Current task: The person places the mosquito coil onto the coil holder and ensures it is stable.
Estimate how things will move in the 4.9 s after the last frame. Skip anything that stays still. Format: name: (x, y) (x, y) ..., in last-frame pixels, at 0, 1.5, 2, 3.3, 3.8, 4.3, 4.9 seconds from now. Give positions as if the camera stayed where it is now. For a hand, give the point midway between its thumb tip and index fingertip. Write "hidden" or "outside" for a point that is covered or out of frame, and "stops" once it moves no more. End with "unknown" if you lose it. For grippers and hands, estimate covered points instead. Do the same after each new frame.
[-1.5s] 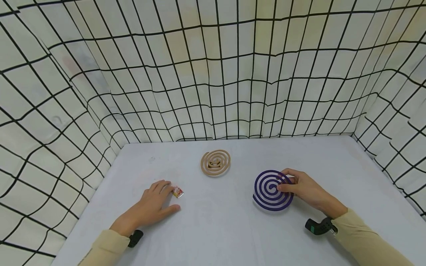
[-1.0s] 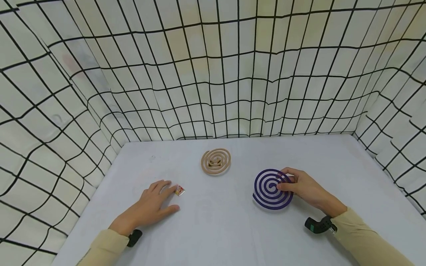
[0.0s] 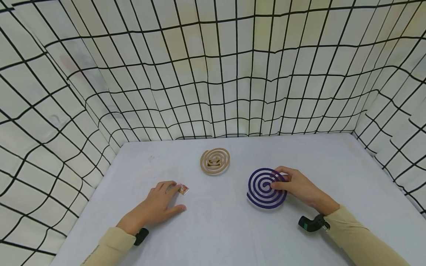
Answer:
purple mosquito coil: (268, 188) (248, 184) (246, 184) (235, 186) (230, 187) (224, 187) (220, 187)
small metal coil holder: (183, 189) (189, 189) (189, 190) (189, 191) (192, 191) (194, 190) (196, 190)
left hand: (175, 195) (180, 195) (179, 196) (180, 199) (183, 198) (186, 198) (187, 198)
right hand: (261, 181) (244, 177) (239, 177) (228, 180) (223, 180) (217, 181) (211, 181)

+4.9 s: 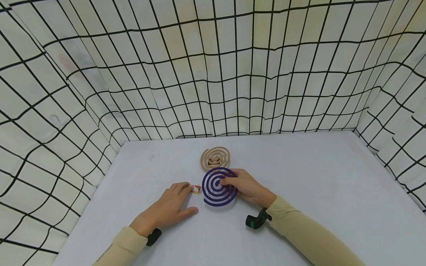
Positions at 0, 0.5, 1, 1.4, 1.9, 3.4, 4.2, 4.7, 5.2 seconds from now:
purple mosquito coil: (220, 186) (217, 187) (214, 186) (211, 184) (206, 185) (201, 187) stops
right hand: (211, 180) (208, 180) (204, 179) (201, 178) (197, 179) (193, 179) stops

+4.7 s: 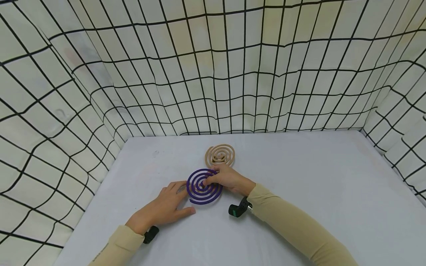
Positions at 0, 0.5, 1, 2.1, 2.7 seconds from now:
right hand: (196, 180) (197, 180) (197, 182) (201, 182) (208, 183)

